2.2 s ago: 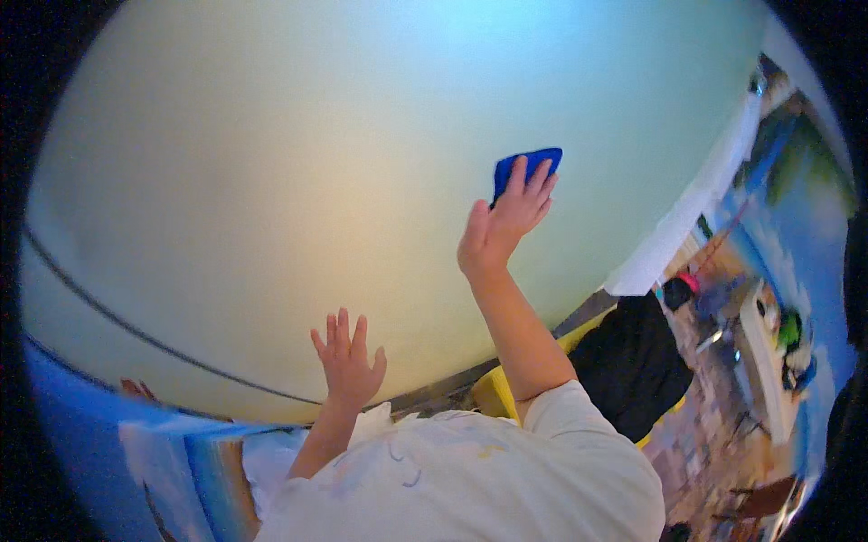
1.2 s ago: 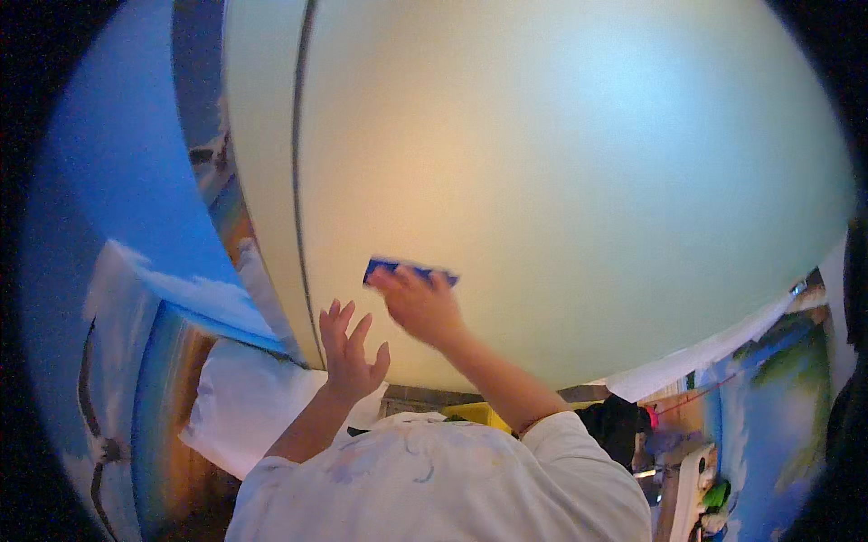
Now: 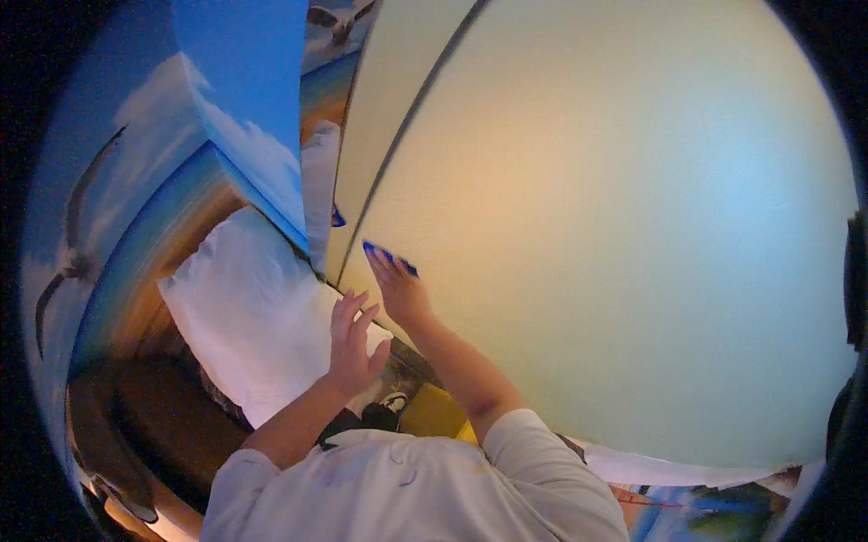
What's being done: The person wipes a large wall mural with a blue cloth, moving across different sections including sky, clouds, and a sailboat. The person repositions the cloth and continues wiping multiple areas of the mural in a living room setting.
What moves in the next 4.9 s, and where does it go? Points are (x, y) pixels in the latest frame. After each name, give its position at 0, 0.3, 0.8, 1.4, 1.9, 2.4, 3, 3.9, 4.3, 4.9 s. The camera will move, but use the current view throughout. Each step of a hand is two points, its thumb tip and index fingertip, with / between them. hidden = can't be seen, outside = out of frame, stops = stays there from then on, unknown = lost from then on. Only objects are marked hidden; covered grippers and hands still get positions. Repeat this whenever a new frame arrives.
blue cloth: (391, 257) (463, 268) (468, 332) (495, 344) (640, 360) (615, 378) (616, 400) (650, 426) (558, 422) (540, 416)
left hand: (386, 335)/(375, 301) (388, 345)/(379, 313) (436, 342)/(432, 309) (483, 367)/(494, 336) (520, 384)/(540, 359) (528, 398)/(556, 374) (556, 410)/(589, 398) (555, 411)/(572, 406) (558, 419)/(571, 416) (564, 417)/(568, 417)
right hand: (389, 281)/(378, 252) (446, 295)/(438, 263) (461, 347)/(449, 325) (482, 355)/(477, 334) (593, 347)/(629, 348) (594, 370)/(616, 385) (600, 373)/(619, 396) (642, 418)/(653, 428) (566, 421)/(560, 415) (545, 410)/(543, 408)

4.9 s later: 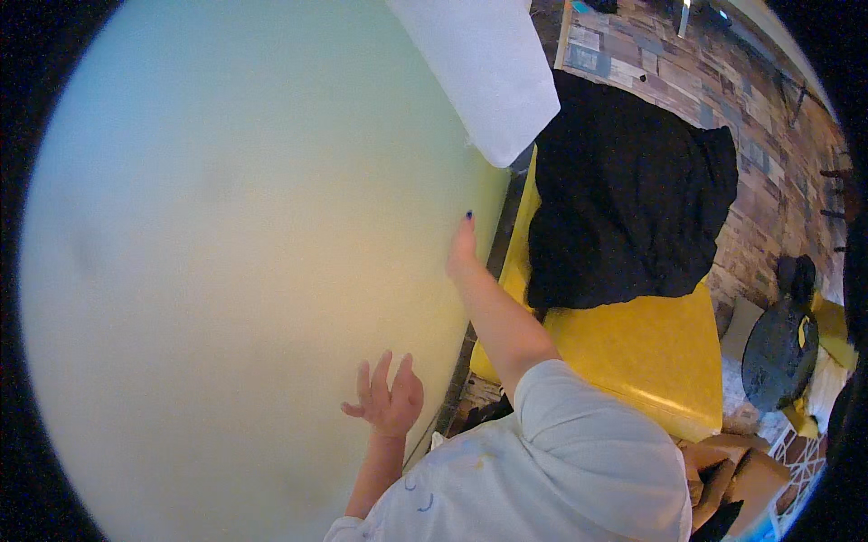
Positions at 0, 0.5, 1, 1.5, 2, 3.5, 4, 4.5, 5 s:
blue cloth: (469, 214) (353, 298) (282, 411) (181, 537) outside outside (368, 535) (367, 519) outside
left hand: (404, 373)/(404, 358) (392, 442)/(383, 418) (370, 507)/(355, 506) outside outside outside outside (383, 524)/(381, 525) outside/(433, 540)
right hand: (455, 218)/(456, 210) (350, 334)/(356, 286) (291, 453)/(276, 427) (214, 527)/(173, 528) outside outside (391, 525)/(380, 533) (396, 515)/(377, 521) outside

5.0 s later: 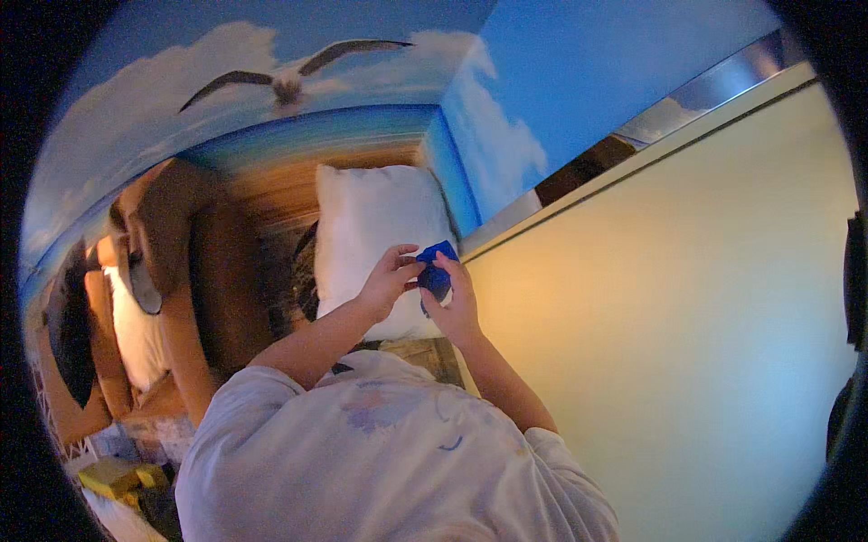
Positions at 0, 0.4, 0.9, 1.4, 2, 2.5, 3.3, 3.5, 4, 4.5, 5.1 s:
blue cloth: (435, 270) (346, 304) (187, 287) (131, 279) (168, 27) (167, 103) (174, 130) (120, 72) (147, 72) (127, 130) (119, 154)
left hand: (419, 261)/(420, 250) (324, 293)/(334, 288) (176, 284)/(176, 276) (116, 295)/(112, 285) (136, 163)/(134, 159) (142, 158)/(143, 156) (144, 168)/(144, 167) (140, 159)/(140, 156) (132, 145)/(131, 142) (121, 160)/(118, 159) (114, 175)/(112, 174)
right hand: (425, 291)/(440, 254) (348, 327)/(336, 294) (202, 293)/(198, 262) (126, 270)/(129, 265) (161, 49)/(150, 39) (166, 120)/(150, 118) (175, 145)/(161, 142) (115, 107)/(102, 93) (143, 98)/(129, 89) (129, 146)/(118, 144) (124, 168)/(114, 167)

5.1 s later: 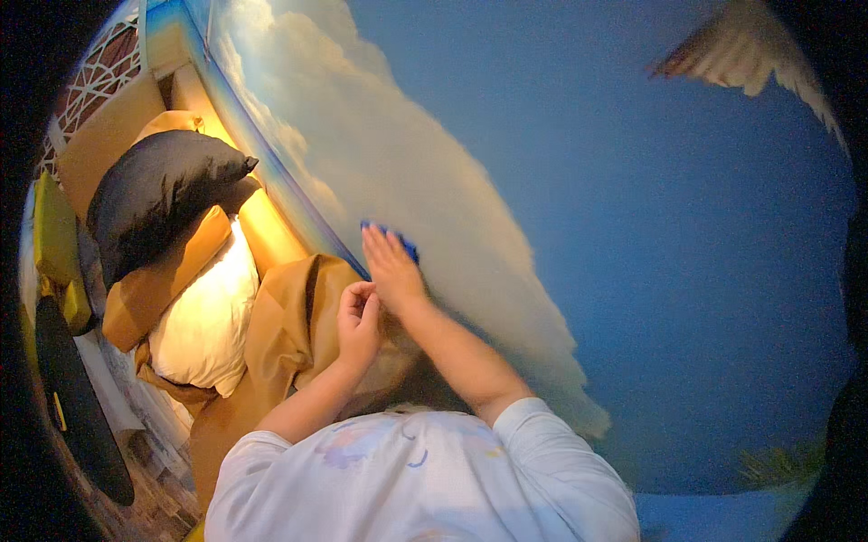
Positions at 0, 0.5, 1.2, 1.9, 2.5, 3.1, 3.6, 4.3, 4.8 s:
blue cloth: (391, 240) (436, 119) (607, 226) (596, 338) (639, 383) (519, 401) (565, 385) (596, 387) (585, 427)
left hand: (373, 296)/(372, 287) (355, 280)/(355, 273) (408, 299)/(408, 291) (473, 350)/(476, 341) (496, 370)/(499, 364) (506, 383)/(515, 381) (529, 406)/(541, 408) (543, 413)/(558, 416) (543, 418)/(557, 420)
right hand: (378, 267)/(371, 239) (386, 152)/(384, 114) (540, 233)/(553, 188) (547, 339)/(567, 316) (586, 377)/(612, 363) (504, 402)/(505, 386) (543, 389)/(550, 369) (573, 383)/(597, 375) (579, 419)/(592, 425)

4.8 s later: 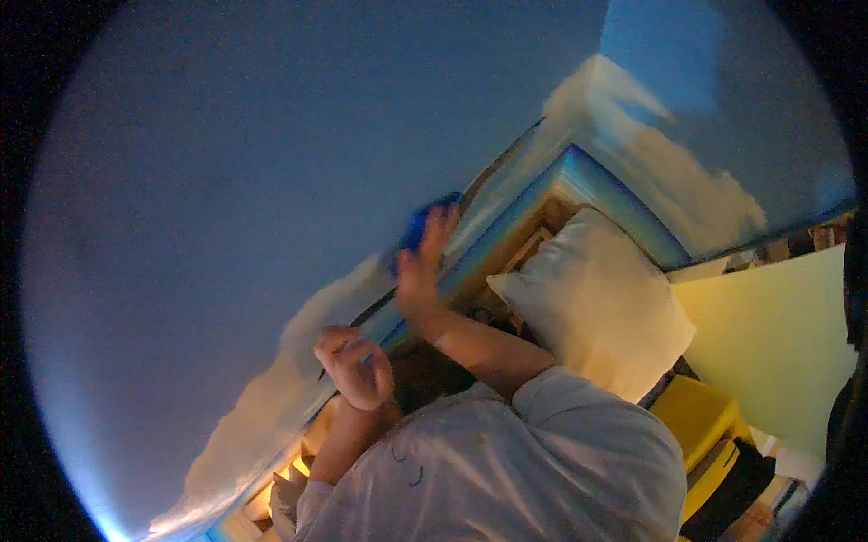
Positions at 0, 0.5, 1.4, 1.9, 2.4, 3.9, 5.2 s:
blue cloth: (425, 230) (495, 222) (477, 85) (552, 68) outside (544, 22) (656, 98)
left hand: (374, 346)/(369, 341) (392, 324)/(394, 323) (423, 265)/(405, 232) (437, 259)/(428, 229) (442, 258)/(437, 223) (520, 204)/(527, 179) (614, 164)/(619, 145)
right hand: (399, 256)/(425, 212) (479, 221)/(480, 205) (426, 127)/(458, 84) (508, 84)/(543, 54) (441, 40)/outside (529, 44)/(555, 12) (643, 114)/(633, 85)

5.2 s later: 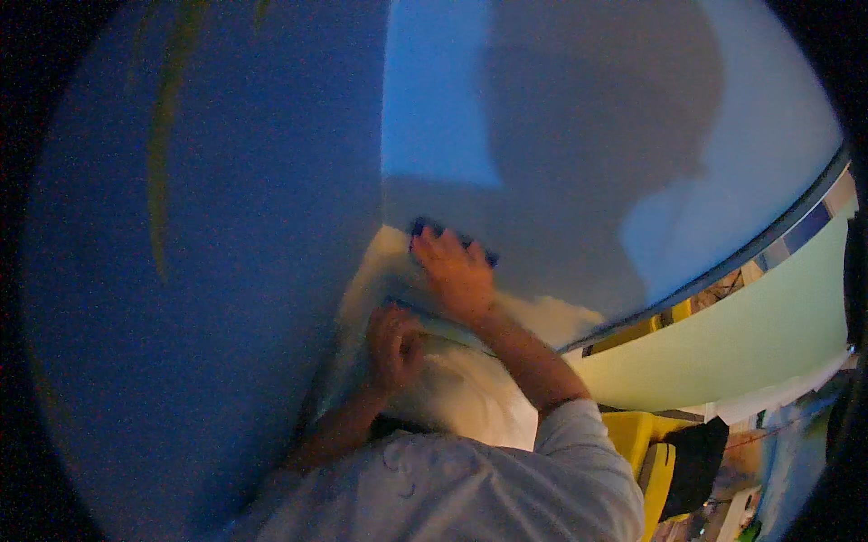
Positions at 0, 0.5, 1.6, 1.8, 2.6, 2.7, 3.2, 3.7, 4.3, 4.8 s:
blue cloth: (453, 243) (456, 314) (653, 262) (588, 314) (447, 287) (426, 281) (206, 386) (133, 485) outside outside
left hand: (420, 338)/(419, 321) (434, 342)/(436, 319) (479, 359)/(490, 335) (469, 363)/(478, 339) (414, 367)/(409, 344) (405, 372)/(397, 352) (296, 519)/(296, 527) outside outside outside
right hand: (442, 266)/(426, 240) (450, 328)/(436, 308) (612, 276)/(635, 250) (557, 312)/(586, 301) (453, 295)/(446, 277) (433, 298)/(431, 269) (220, 457)/(192, 406) (188, 517)/(144, 499) outside outside

